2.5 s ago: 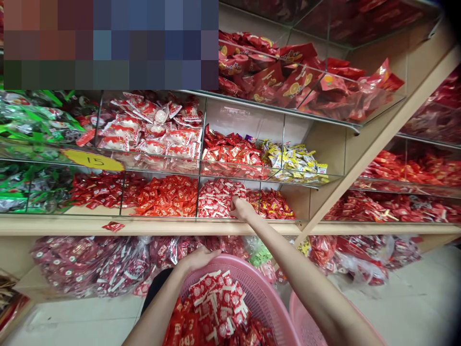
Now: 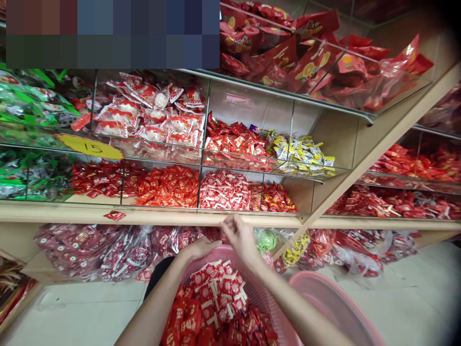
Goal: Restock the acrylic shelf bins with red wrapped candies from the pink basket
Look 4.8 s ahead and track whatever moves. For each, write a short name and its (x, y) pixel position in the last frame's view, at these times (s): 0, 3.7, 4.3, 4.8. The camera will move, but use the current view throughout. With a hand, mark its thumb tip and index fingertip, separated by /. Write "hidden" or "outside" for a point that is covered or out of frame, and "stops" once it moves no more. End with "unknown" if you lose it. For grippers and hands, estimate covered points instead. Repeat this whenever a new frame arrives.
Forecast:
right hand: (224, 225)/(225, 227) (224, 241)/(231, 238) (225, 291)/(222, 284) (226, 244)/(225, 243)

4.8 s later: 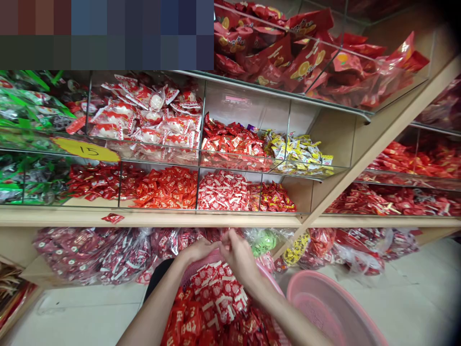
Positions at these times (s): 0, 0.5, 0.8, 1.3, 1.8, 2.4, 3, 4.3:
right hand: (225, 246)/(224, 244) (213, 206)/(214, 197) (215, 208)/(214, 199) (216, 207)/(215, 200) (228, 251)/(237, 248) (240, 287)/(246, 285) (241, 268)/(246, 269) (235, 250)/(239, 245)

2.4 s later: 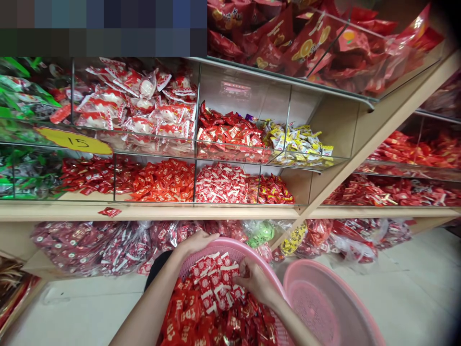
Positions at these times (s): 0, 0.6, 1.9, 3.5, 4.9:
red and white wrapped candy: hidden hidden (231, 236) (232, 196) (246, 192)
right hand: (237, 277)/(244, 274) (238, 259)/(243, 260) (233, 241)/(236, 237) (229, 203)/(228, 198) (240, 203)/(243, 195)

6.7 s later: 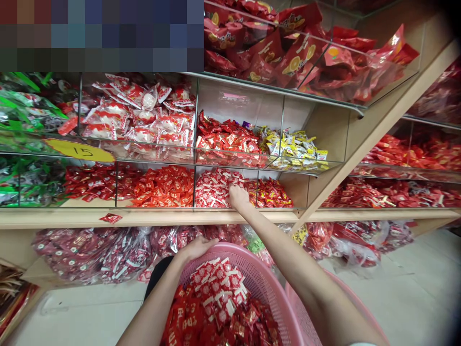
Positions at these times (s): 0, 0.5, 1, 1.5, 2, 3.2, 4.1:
pink basket of red candies: (229, 307) (229, 310) (229, 311) (229, 311) (227, 317) (229, 312) (225, 316)
right hand: (230, 198)/(231, 190) (233, 197)/(232, 190) (231, 197)/(233, 191) (231, 197)/(235, 192) (241, 291)/(233, 288) (237, 194)/(239, 185) (239, 272)/(239, 265)

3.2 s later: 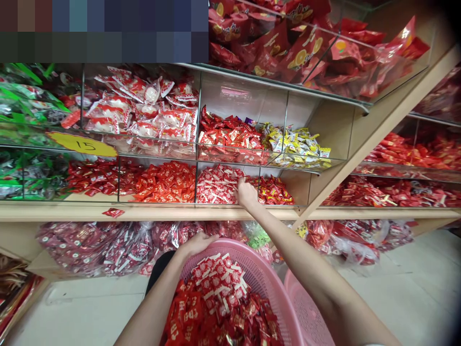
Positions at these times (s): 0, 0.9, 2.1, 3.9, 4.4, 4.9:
right hand: (238, 190)/(240, 181) (239, 266)/(239, 259) (242, 202)/(239, 197) (225, 266)/(212, 261) (218, 277)/(202, 266) (223, 193)/(220, 188)

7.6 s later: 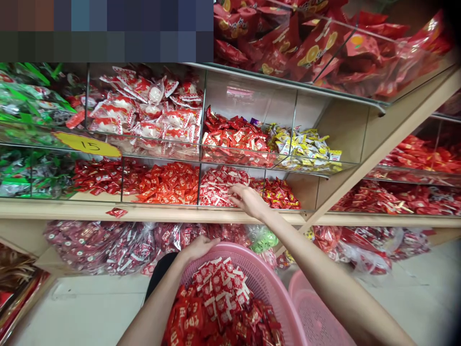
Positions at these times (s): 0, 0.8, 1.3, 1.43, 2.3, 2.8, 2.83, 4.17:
right hand: (231, 199)/(229, 198) (216, 254)/(220, 257) (235, 216)/(236, 220) (236, 201)/(237, 198) (230, 246)/(230, 245) (219, 264)/(222, 258) (219, 263)/(222, 258) unknown

